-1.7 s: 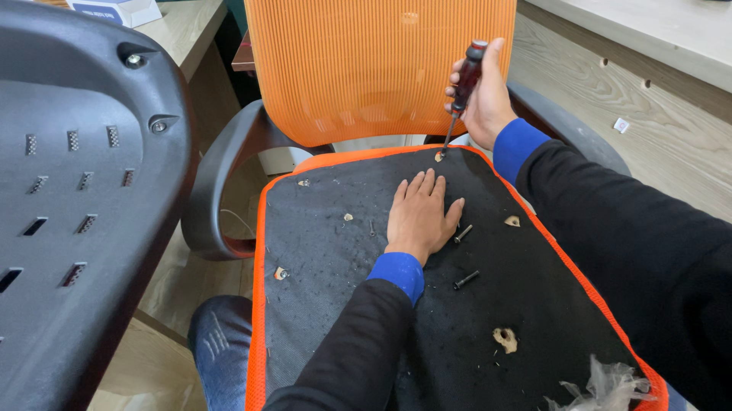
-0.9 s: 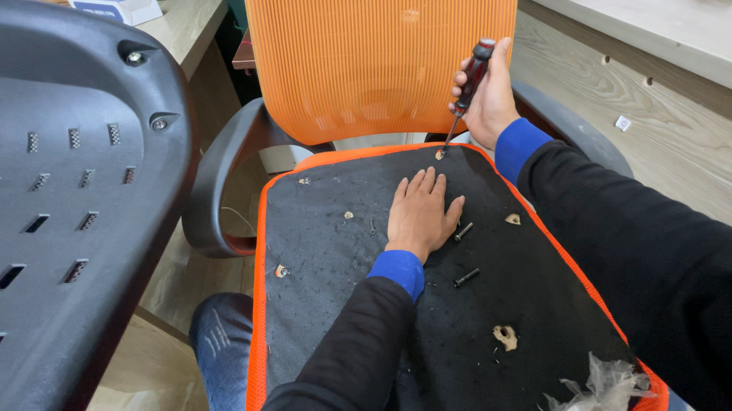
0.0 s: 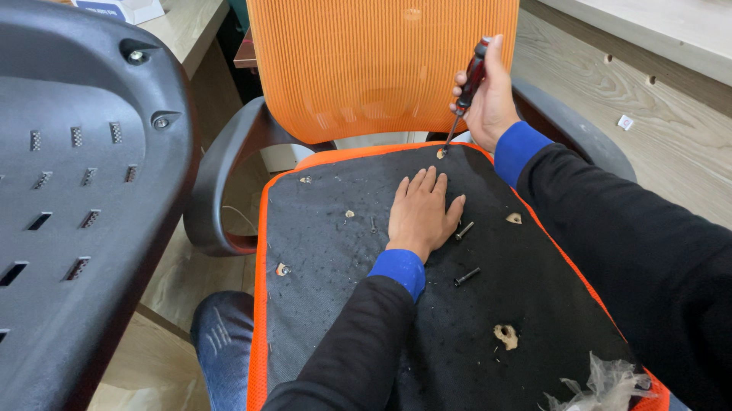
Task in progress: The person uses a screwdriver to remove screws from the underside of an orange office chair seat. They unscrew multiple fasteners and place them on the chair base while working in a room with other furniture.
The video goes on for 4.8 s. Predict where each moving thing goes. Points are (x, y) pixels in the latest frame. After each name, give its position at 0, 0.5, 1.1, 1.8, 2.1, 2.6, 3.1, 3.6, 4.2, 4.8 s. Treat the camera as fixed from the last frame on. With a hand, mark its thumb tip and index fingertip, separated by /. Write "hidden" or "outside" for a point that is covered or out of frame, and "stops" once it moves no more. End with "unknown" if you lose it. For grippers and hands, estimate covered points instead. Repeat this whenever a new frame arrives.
right hand: (507, 41)/(468, 66) (511, 39)/(466, 69) (500, 38)/(464, 60) (513, 34)/(471, 64) (508, 34)/(465, 67) (506, 31)/(467, 60) (505, 24)/(467, 56) (484, 24)/(459, 54) (489, 25)/(462, 52) (493, 26)/(466, 54)

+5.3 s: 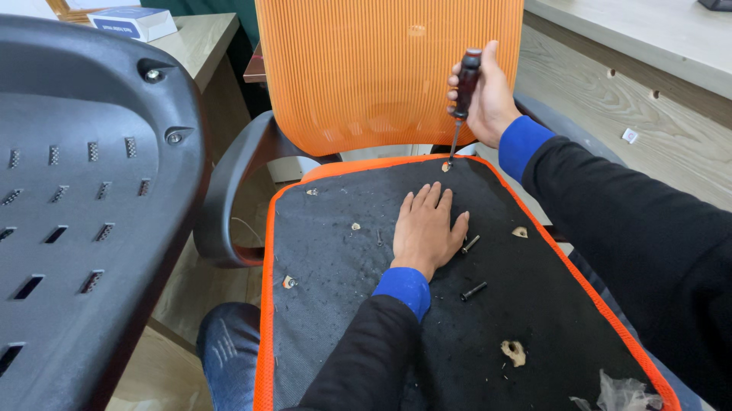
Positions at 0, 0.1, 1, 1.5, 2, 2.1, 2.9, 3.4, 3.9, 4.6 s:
red and black screwdriver: (463, 97) (465, 97) (455, 98) (469, 111) (472, 111) (473, 104) (479, 98) (463, 113) (427, 105) (378, 102)
small black screw: (450, 162) (450, 162) (452, 162) (462, 182) (451, 186) (456, 178) (450, 181) (435, 203) (419, 227) (419, 227)
left hand: (466, 215)/(445, 189) (466, 215)/(445, 189) (467, 214)/(447, 189) (465, 213)/(446, 188) (464, 213)/(445, 188) (464, 213)/(444, 188) (462, 212)/(436, 177) (447, 202)/(438, 207) (400, 218)/(380, 192) (339, 232)/(299, 204)
right hand: (495, 38)/(460, 70) (496, 38)/(462, 71) (473, 51)/(450, 72) (495, 58)/(460, 88) (484, 61)/(470, 82) (487, 57)/(472, 71) (509, 44)/(474, 67) (495, 58)/(459, 83) (448, 60)/(429, 60) (382, 68)/(370, 60)

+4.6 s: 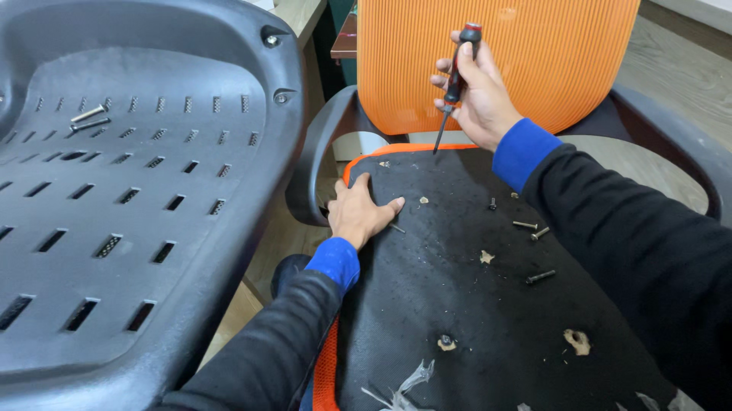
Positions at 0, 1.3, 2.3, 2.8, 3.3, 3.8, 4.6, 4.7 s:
red and black screwdriver: (456, 80) (402, 95) (402, 95) (401, 94) (389, 97) (398, 94) (388, 97) (387, 98)
left hand: (401, 204)/(365, 175) (416, 216)/(377, 180) unknown
right hand: (467, 46)/(454, 38) (420, 46)/(395, 74) (423, 47)/(397, 76) (423, 47)/(395, 77) (395, 45)/(383, 64) (413, 43)/(401, 63) (398, 41)/(383, 70) (394, 42)/(382, 64)

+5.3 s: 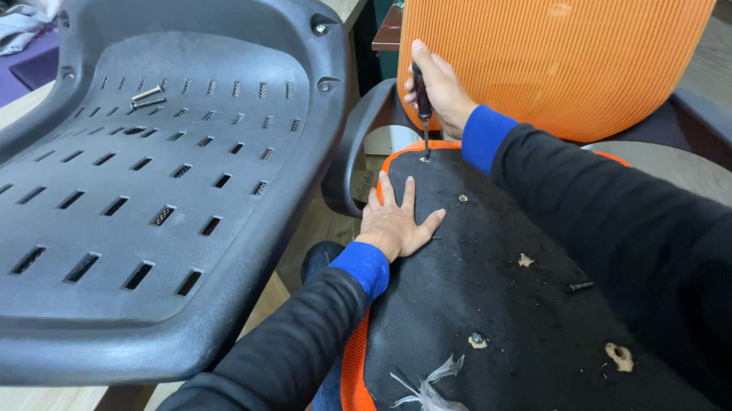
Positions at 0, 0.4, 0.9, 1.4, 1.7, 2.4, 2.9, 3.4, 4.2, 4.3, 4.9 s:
red and black screwdriver: (423, 98) (441, 100) (436, 96) (431, 94) (431, 93) (435, 94) stops
left hand: (443, 213)/(408, 178) (442, 214)/(406, 179) (443, 215)/(409, 180) (445, 213)/(410, 177) (445, 212)/(410, 177) (445, 212)/(411, 176) (445, 213)/(411, 177) (445, 214)/(410, 179) (458, 232)/(423, 192) (464, 238)/(431, 196) (466, 247)/(437, 202)
right hand: (423, 43)/(415, 73) (449, 48)/(438, 78) (447, 43)/(436, 68) (447, 43)/(425, 70) (447, 44)/(425, 68) (449, 47)/(426, 74) (464, 45)/(429, 81) (465, 47)/(435, 78) (466, 46)/(430, 78) (467, 47)/(432, 76) (473, 45)/(434, 76)

